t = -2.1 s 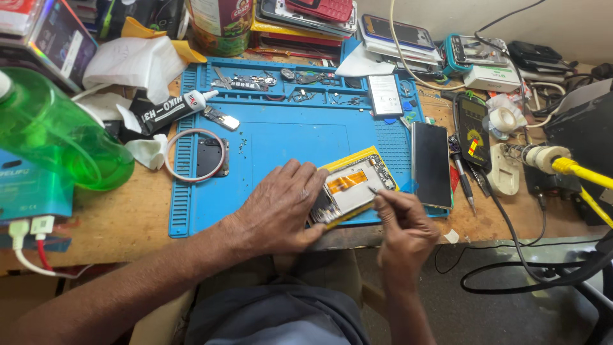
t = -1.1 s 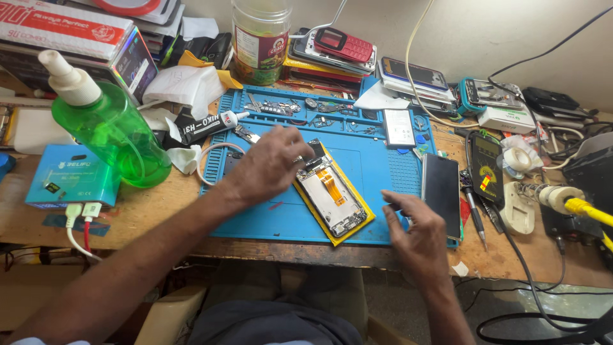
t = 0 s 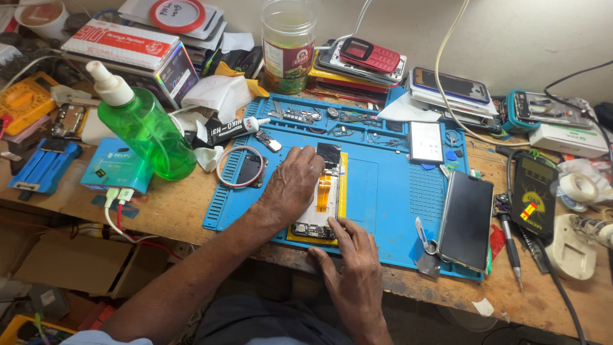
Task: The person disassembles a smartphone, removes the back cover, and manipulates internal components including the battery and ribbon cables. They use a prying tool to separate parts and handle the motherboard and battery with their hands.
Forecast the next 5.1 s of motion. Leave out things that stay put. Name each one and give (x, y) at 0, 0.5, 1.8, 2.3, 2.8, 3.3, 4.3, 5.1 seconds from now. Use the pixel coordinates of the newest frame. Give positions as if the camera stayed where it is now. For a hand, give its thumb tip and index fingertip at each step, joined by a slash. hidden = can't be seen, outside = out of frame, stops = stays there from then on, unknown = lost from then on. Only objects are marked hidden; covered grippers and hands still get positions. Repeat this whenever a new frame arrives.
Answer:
left hand: (309, 176)/(316, 170) (312, 174)/(318, 168) (322, 213)/(319, 144) (316, 228)/(307, 153) (316, 228)/(308, 151) (316, 180)/(322, 169) (313, 180)/(319, 171) (312, 183)/(313, 147)
right hand: (312, 253)/(332, 218) (312, 253)/(331, 220) (342, 184)/(333, 160) (328, 171)/(319, 149) (329, 175)/(317, 146) (331, 181)/(334, 177) (333, 182)/(340, 180) (306, 241)/(326, 205)

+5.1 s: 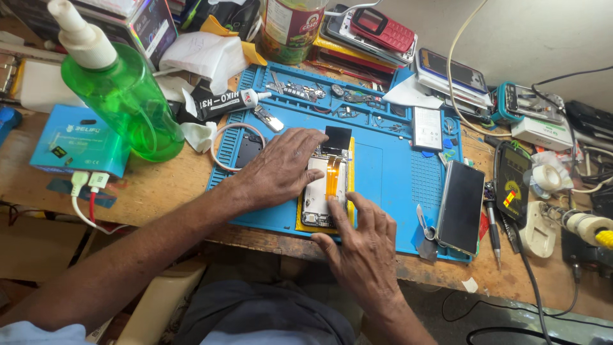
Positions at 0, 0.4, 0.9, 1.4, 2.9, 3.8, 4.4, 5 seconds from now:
opened smartphone with orange ribbon cable: (326, 185) (326, 190) (326, 191) (325, 192) (345, 202) (347, 202) (347, 202) (343, 197)
flat yellow packet: (328, 189) (328, 189) (328, 189) (327, 196) (348, 204) stops
left hand: (319, 175)/(322, 137) (315, 190)/(321, 157) (315, 191)/(320, 161) (316, 178)/(319, 147) (328, 198)/(340, 182) (324, 193)/(329, 174) (320, 200)/(341, 168) (322, 200)/(341, 168)
right hand: (315, 237)/(335, 200) (312, 228)/(335, 191) (311, 220)/(330, 183) (303, 240)/(350, 197) (348, 186)/(350, 178) (343, 188)/(337, 175) (352, 192)/(342, 182) (346, 184)/(349, 174)

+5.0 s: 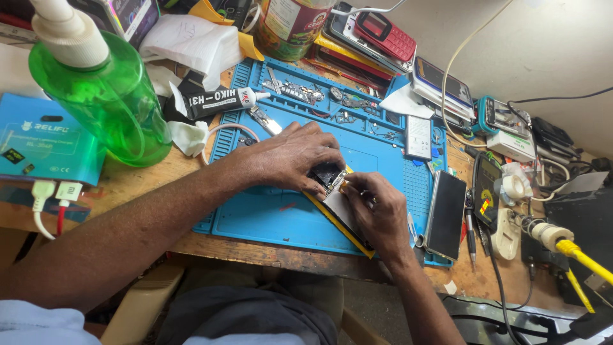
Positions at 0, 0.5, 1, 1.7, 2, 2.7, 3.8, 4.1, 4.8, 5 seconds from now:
right hand: (345, 190)/(348, 179) (338, 189)/(344, 180) (340, 192)/(343, 182) (340, 190)/(343, 184) (339, 194)/(341, 184) (338, 193)/(338, 183) (336, 194)/(336, 183) (336, 191)/(336, 182) (356, 188)/(345, 178) (341, 197)/(335, 183)

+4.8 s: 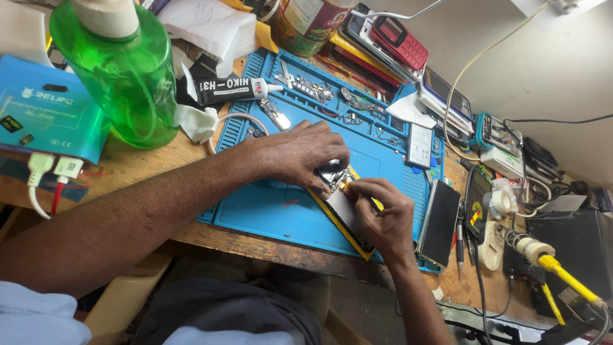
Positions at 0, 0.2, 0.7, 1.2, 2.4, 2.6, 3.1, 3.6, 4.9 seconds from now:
left hand: (323, 205)/(339, 171) (323, 204)/(339, 170) (335, 183)/(339, 168) (335, 181)/(337, 169) (332, 184)/(337, 167) (332, 184)/(338, 167) (334, 183)/(338, 168) (338, 183)/(339, 169) (326, 187)/(339, 167)
right hand: (361, 193)/(351, 182) (346, 200)/(341, 186) (349, 196)/(351, 186) (343, 193)/(347, 186) (347, 204)/(340, 190) (348, 207)/(341, 192) (350, 210)/(343, 191) (353, 218)/(344, 192) (350, 188)/(350, 180)

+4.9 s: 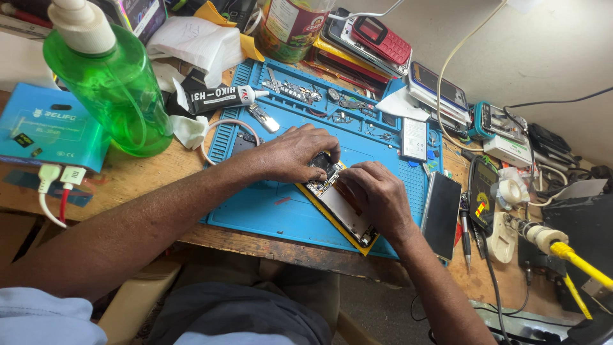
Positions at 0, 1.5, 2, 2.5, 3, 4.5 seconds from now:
left hand: (322, 182)/(332, 163) (321, 180)/(329, 181) (319, 184)/(323, 179) (320, 182)/(339, 177) (324, 176)/(325, 166) (318, 179)/(333, 173)
right hand: (344, 181)/(344, 173) (351, 191)/(342, 176) (353, 191)/(342, 177) (354, 190)/(347, 178) (345, 188)/(339, 178) (348, 191)/(339, 177)

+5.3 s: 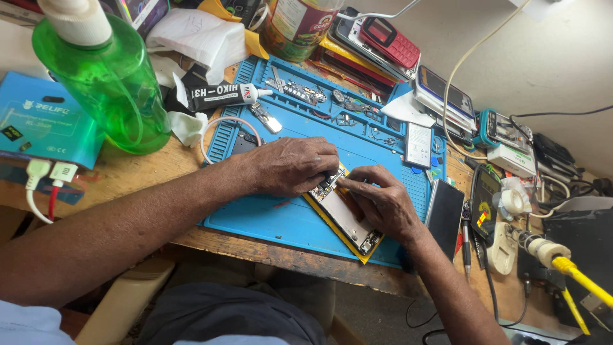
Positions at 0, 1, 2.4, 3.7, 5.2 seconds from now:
opened smartphone with orange ribbon cable: (340, 208) (340, 207) (340, 207) (356, 200) (438, 185)
left hand: (323, 181)/(328, 172) (321, 181)/(326, 173) (316, 183)/(334, 185) (335, 163)/(344, 130) (319, 174)/(329, 110)
right hand: (351, 193)/(338, 181) (353, 195)/(338, 183) (357, 193)/(343, 184) (346, 223)/(375, 174) (447, 212)/(480, 191)

